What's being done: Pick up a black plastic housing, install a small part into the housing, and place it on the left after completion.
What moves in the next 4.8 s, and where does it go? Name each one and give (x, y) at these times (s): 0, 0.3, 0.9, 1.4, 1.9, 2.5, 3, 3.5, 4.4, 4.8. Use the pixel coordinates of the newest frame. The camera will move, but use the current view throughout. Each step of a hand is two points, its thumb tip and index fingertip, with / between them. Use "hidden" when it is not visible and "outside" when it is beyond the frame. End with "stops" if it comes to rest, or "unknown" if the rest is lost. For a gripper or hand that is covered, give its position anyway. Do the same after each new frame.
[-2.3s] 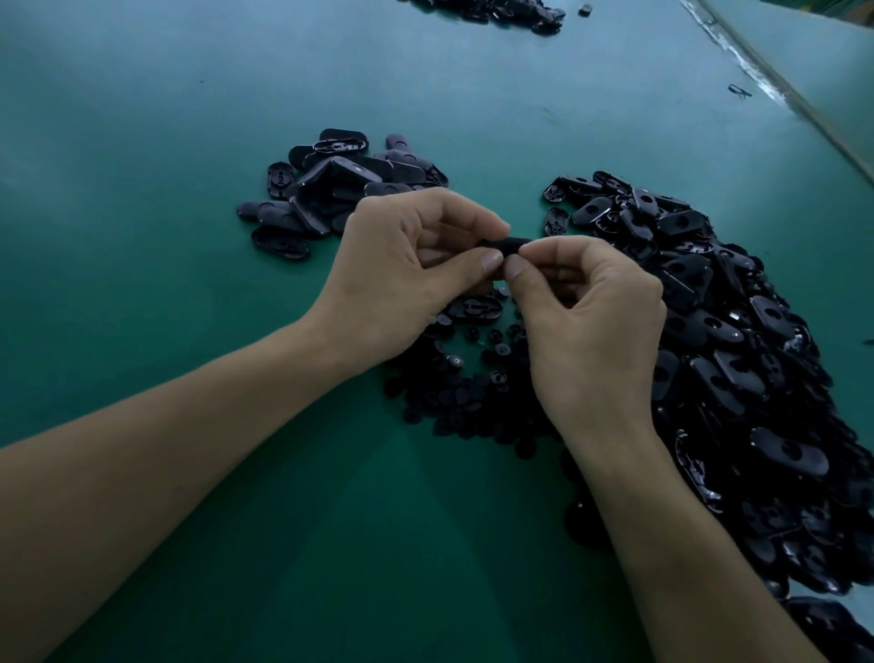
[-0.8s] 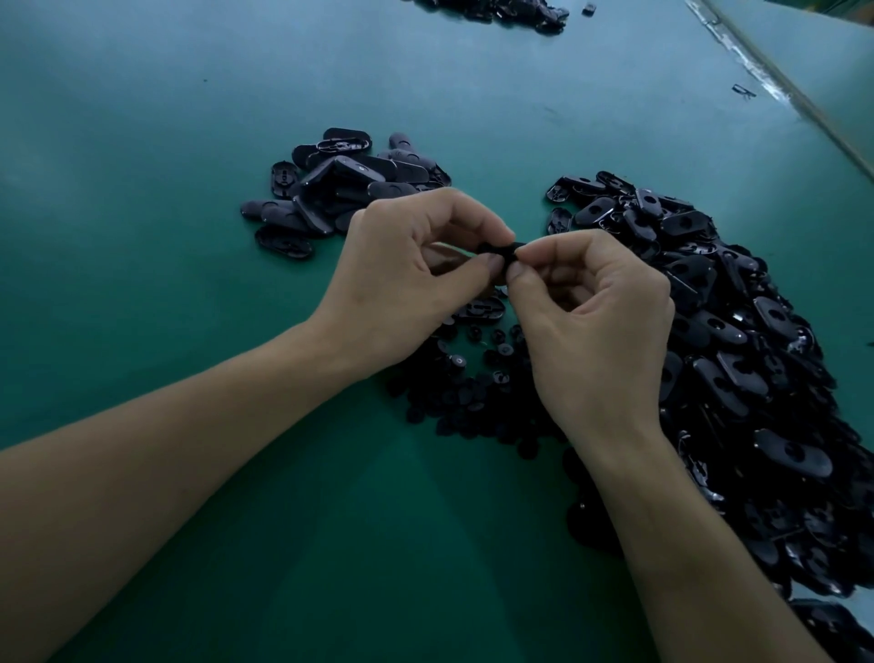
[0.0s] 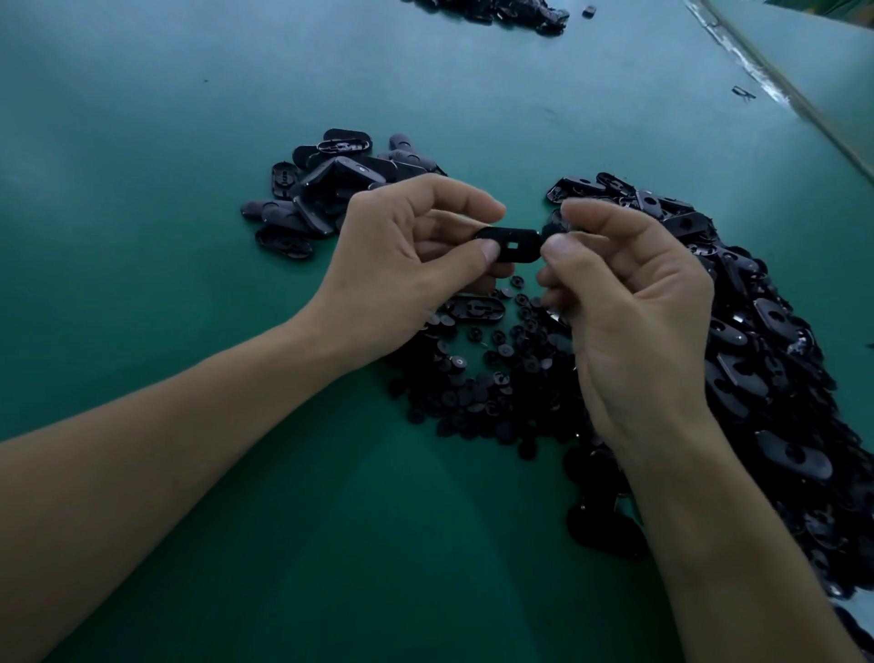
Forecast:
black oval plastic housing: (508, 245) (503, 235) (501, 239) (508, 250) (504, 258) (485, 245) (506, 255) (507, 258) (464, 175) (374, 169)
black oval plastic housing: (475, 309) (475, 309) (475, 309) (475, 309) (475, 309) (475, 309) (475, 309) (475, 309) (474, 306) (487, 290)
small round black button: (553, 232) (562, 232) (549, 235) (524, 256) hidden hidden hidden hidden hidden hidden
left hand: (487, 252)/(496, 221) (481, 242)/(486, 215) (482, 246)/(486, 220) (498, 257)/(503, 226) (501, 261)/(512, 235) (500, 258)/(500, 217) (503, 270)/(507, 222) (499, 277)/(503, 231) (459, 179)/(443, 156) (379, 171)/(389, 152)
right hand: (548, 239)/(558, 211) (559, 243)/(541, 215) (543, 246)/(557, 233) (523, 258)/(530, 252) (522, 263)/(522, 257) (510, 267)/(501, 234) (518, 267)/(523, 234) (511, 274)/(518, 252) (480, 305)/(481, 276) (493, 291)/(482, 283)

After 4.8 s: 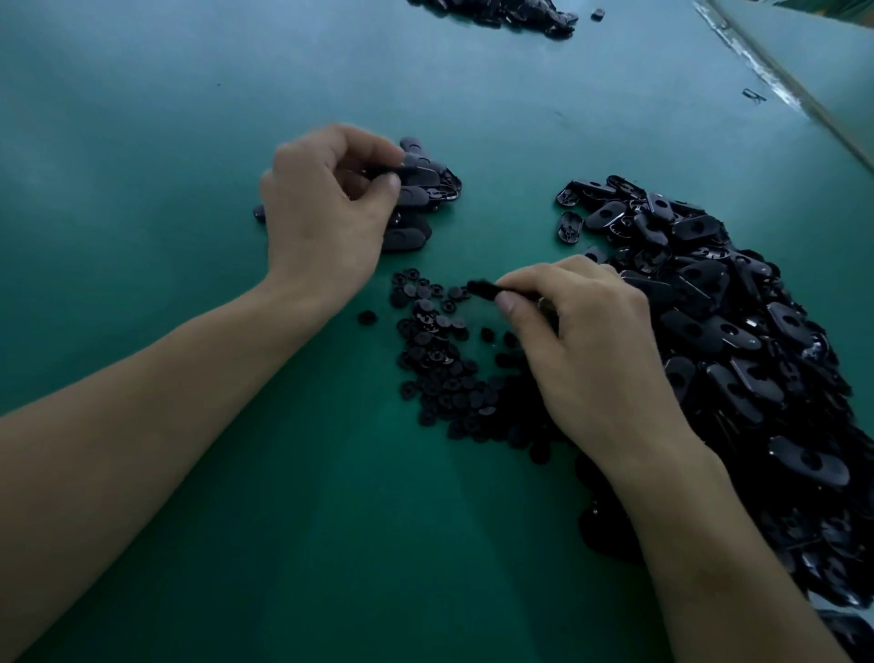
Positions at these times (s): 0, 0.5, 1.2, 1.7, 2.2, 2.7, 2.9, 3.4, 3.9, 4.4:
black oval plastic housing: (500, 291) (508, 272) (499, 227) (503, 223) (518, 232) (528, 252) (530, 255) (523, 267) (523, 272) (507, 262)
small round black button: hidden hidden hidden (529, 275) (536, 259) (546, 256) hidden hidden hidden hidden
left hand: (392, 172)/(401, 154) (449, 174)/(463, 154) (494, 220)/(490, 207) (487, 213)/(492, 205) (496, 235)/(503, 209) (508, 261)/(525, 221) (512, 268)/(531, 223) (515, 276)/(536, 241) (512, 279)/(537, 247) (516, 273)/(522, 249)
right hand: (505, 292)/(494, 285) (520, 275)/(510, 255) (490, 326)/(508, 334) (530, 263)/(536, 278) (530, 260)/(543, 243) (541, 254)/(548, 242) (539, 256)/(544, 247) (534, 270)/(537, 258) (531, 274)/(571, 276) (531, 275)/(542, 284)

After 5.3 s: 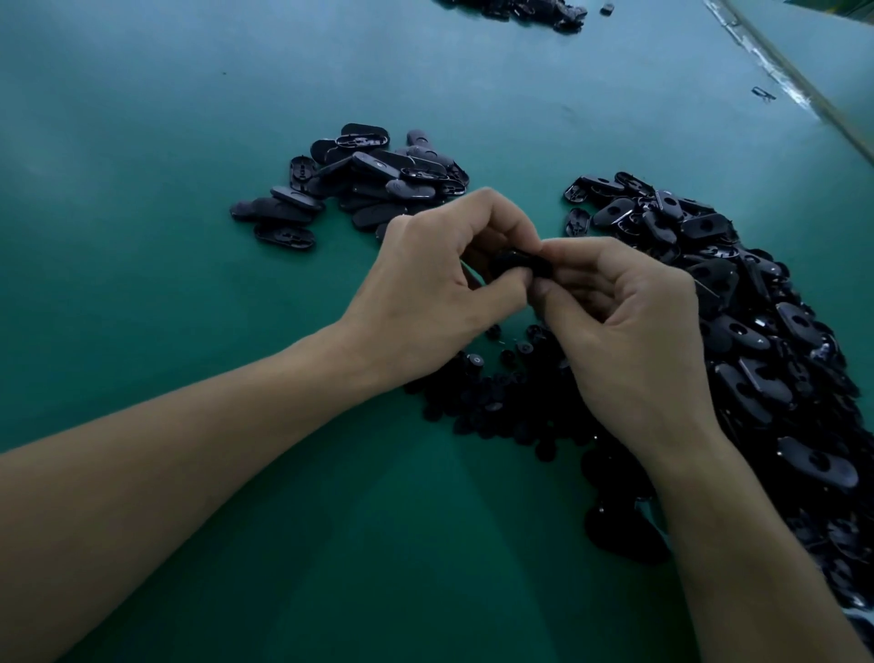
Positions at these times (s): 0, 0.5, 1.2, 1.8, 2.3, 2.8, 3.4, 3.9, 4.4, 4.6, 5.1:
black oval plastic housing: (523, 264) (508, 268) (521, 266) (533, 254) (533, 261) (532, 267) (533, 255) (501, 163) (386, 182) (373, 185) hidden
left hand: (525, 272)/(540, 249) (520, 277)/(530, 259) (535, 276)/(534, 260) (531, 270)/(536, 235) (523, 279)/(534, 236) (524, 283)/(529, 253) (521, 261)/(532, 236) (472, 169)/(477, 148) (414, 171)/(415, 161) (402, 173)/(402, 155) (448, 176)/(451, 173)
right hand: (528, 277)/(525, 242) (530, 274)/(520, 256) (539, 249)/(540, 263) (547, 260)/(543, 238) (534, 273)/(536, 257) (538, 275)/(539, 254) (539, 261)/(541, 244) (561, 267)/(560, 251) (540, 302)/(534, 282) (594, 308)/(583, 273) (609, 281)/(593, 266)

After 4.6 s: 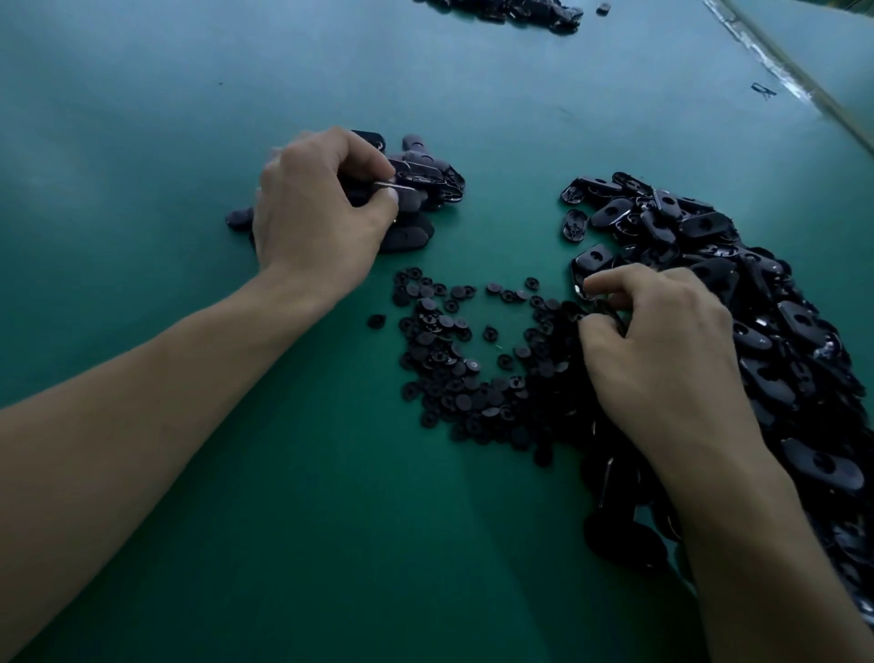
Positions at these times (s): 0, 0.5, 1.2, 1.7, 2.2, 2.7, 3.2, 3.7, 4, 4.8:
black oval plastic housing: hidden (593, 299) (544, 260) (537, 265) (512, 259) (523, 261) (531, 267) (531, 270) (526, 271) (523, 265)
left hand: (398, 179)/(397, 161) (443, 181)/(446, 179) (521, 274)/(526, 258) (522, 273)/(527, 253) (501, 263)/(509, 254) (521, 276)/(511, 254) (538, 289)/(524, 244) (537, 293)/(524, 248) (540, 293)/(524, 248) (521, 276)/(526, 238)
right hand: (593, 312)/(582, 276) (608, 283)/(592, 269) (560, 254)/(561, 241) (561, 251)/(560, 246) (536, 267)/(542, 258) (527, 270)/(542, 256) (566, 240)/(555, 258) (567, 242)/(549, 247) (557, 247)/(544, 250) (555, 252)/(546, 250)

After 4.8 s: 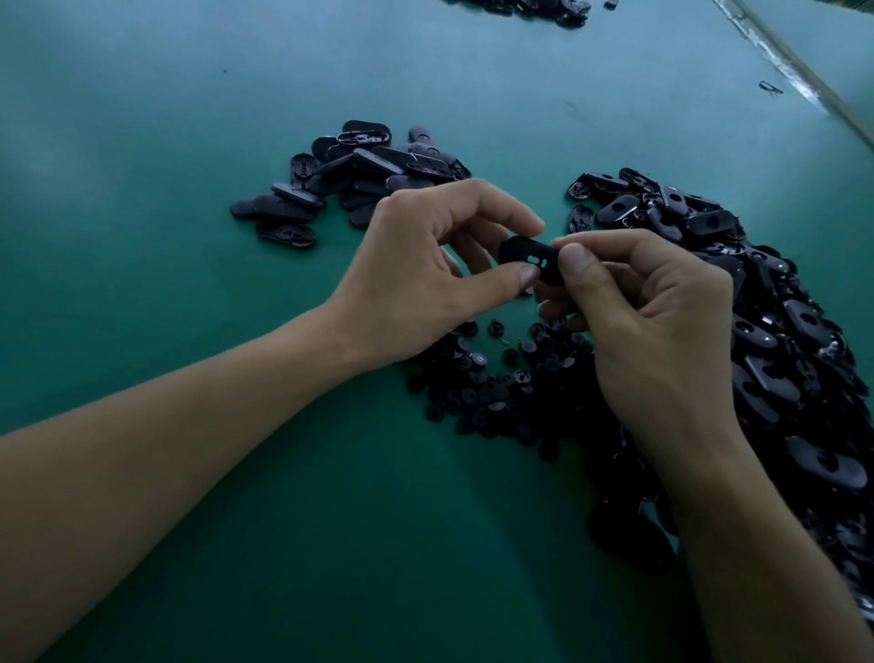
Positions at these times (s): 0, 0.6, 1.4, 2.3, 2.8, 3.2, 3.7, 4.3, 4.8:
black oval plastic housing: (533, 258) (538, 244) (544, 250) (547, 252) (551, 265) (543, 260) (523, 259) (501, 241) (510, 235)
left hand: (530, 270)/(537, 231) (515, 219)/(519, 227) (514, 253)/(527, 225) (521, 264)/(519, 260) (538, 262)/(539, 236) (544, 279)/(550, 240) (533, 273)/(548, 241) (518, 238)/(501, 204) (493, 228)/(507, 204)
right hand: (566, 246)/(557, 243) (560, 246)/(564, 233) (548, 267)/(570, 227) (558, 250)/(567, 231) (569, 252)/(560, 244) (555, 253)/(580, 231) (517, 334)/(528, 334) (510, 334)/(523, 341) (547, 271)/(553, 286)

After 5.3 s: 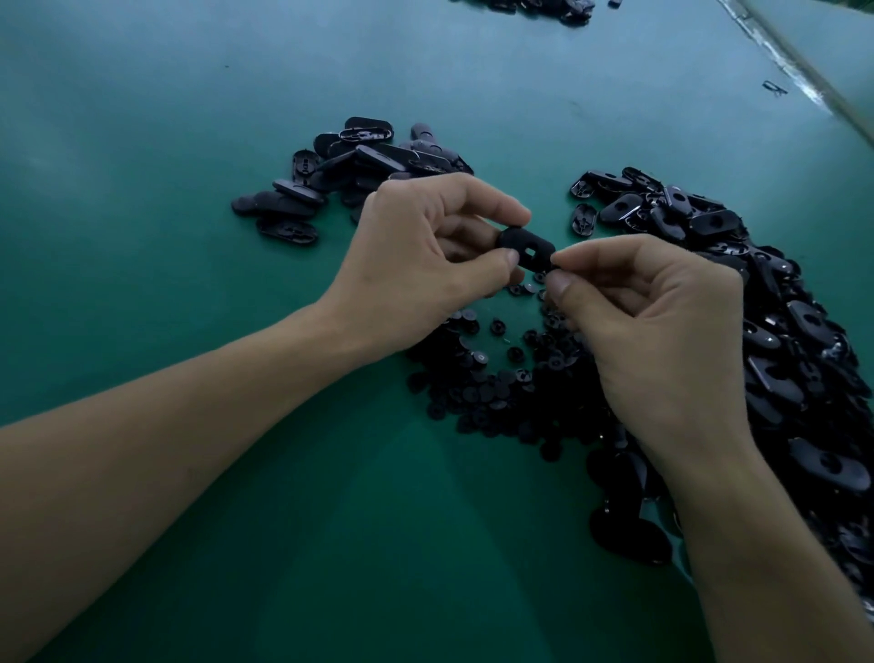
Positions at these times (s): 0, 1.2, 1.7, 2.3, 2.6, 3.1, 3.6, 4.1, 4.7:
black oval plastic housing: (527, 250) (537, 267) (531, 274) (519, 262) (525, 262) (532, 266) (531, 267) (527, 266) (483, 190)
left hand: (506, 257)/(518, 223) (517, 282)/(537, 251) (521, 291)/(528, 268) (520, 269)/(525, 250) (521, 275)/(524, 258) (523, 279)/(535, 252) (525, 283)/(533, 255) (519, 281)/(528, 253) (467, 189)/(467, 163)
right hand: (543, 269)/(554, 254) (542, 273)/(590, 270) (533, 281)/(579, 294) (543, 271)/(571, 278) (537, 276)/(537, 245) (540, 276)/(549, 261) (539, 274)/(551, 267) (539, 273)/(547, 257) (615, 297)/(610, 255)

